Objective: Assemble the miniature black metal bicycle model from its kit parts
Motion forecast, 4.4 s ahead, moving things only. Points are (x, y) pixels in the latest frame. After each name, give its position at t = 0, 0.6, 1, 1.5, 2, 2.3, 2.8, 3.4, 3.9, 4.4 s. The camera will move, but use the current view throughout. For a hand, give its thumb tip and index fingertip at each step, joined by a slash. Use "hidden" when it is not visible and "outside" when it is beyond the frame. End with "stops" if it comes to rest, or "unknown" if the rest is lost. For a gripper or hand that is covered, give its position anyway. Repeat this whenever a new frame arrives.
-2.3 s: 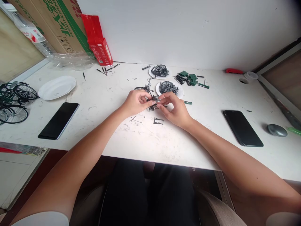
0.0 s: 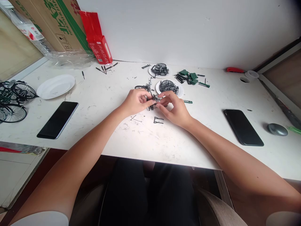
right hand: (157, 106)/(159, 98) (157, 106)/(160, 98) (157, 106)/(161, 97) (158, 105)/(164, 94) (159, 105)/(165, 97) (158, 105)/(163, 100) (159, 103)/(158, 103) (161, 102)/(158, 103) (163, 101)/(159, 104) (160, 101)/(161, 95)

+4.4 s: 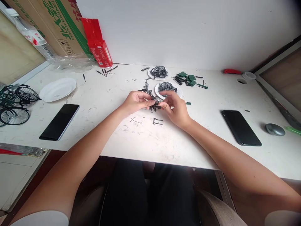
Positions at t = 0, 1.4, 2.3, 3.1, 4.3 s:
right hand: (159, 103)/(159, 97) (157, 103)/(159, 107) (160, 100)/(161, 106) (157, 104)/(157, 110) (157, 107)/(150, 95)

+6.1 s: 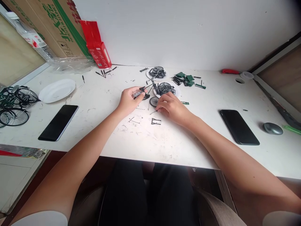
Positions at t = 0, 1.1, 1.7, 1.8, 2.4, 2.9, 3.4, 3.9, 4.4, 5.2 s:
small thin screwdriver: (155, 112) (161, 98) (161, 98) (161, 98) (161, 98) (161, 97) (162, 98) (161, 98) stops
left hand: (146, 93)/(147, 91) (150, 97)/(151, 93) (151, 97)/(152, 94) (151, 98)/(152, 93) (150, 97)/(151, 93) (150, 97)/(152, 93) (149, 97)/(152, 93) (154, 101)/(156, 94) stops
right hand: (159, 107)/(157, 112) (160, 100)/(157, 98) (160, 100)/(157, 98) (160, 100)/(157, 98) (161, 100)/(157, 99) (161, 99)/(158, 97) (159, 100)/(158, 98) (165, 95)/(164, 106) (160, 100)/(160, 98) (160, 100)/(160, 99)

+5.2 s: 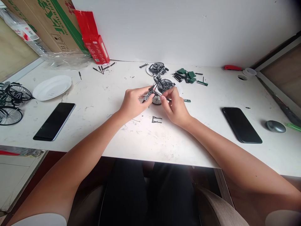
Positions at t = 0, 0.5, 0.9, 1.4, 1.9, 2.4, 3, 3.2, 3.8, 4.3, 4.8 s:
right hand: (162, 97)/(161, 96) (163, 95)/(162, 100) (163, 96)/(162, 96) (161, 96)/(164, 99) (161, 96)/(163, 99) (160, 97)/(161, 105) (160, 97)/(160, 106) stops

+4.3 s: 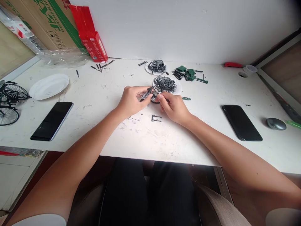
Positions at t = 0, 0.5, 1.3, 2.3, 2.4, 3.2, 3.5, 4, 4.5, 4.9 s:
small thin screwdriver: (157, 95) (156, 95) (156, 97) (155, 98) (155, 98) (155, 99) stops
right hand: (158, 95)/(157, 104) (158, 96)/(157, 104) (156, 98)/(157, 106) (154, 101)/(160, 110) (154, 101)/(161, 110) (153, 102)/(162, 110) (153, 103)/(162, 110) (153, 104)/(163, 111) (152, 106)/(161, 112) (153, 103)/(161, 111)

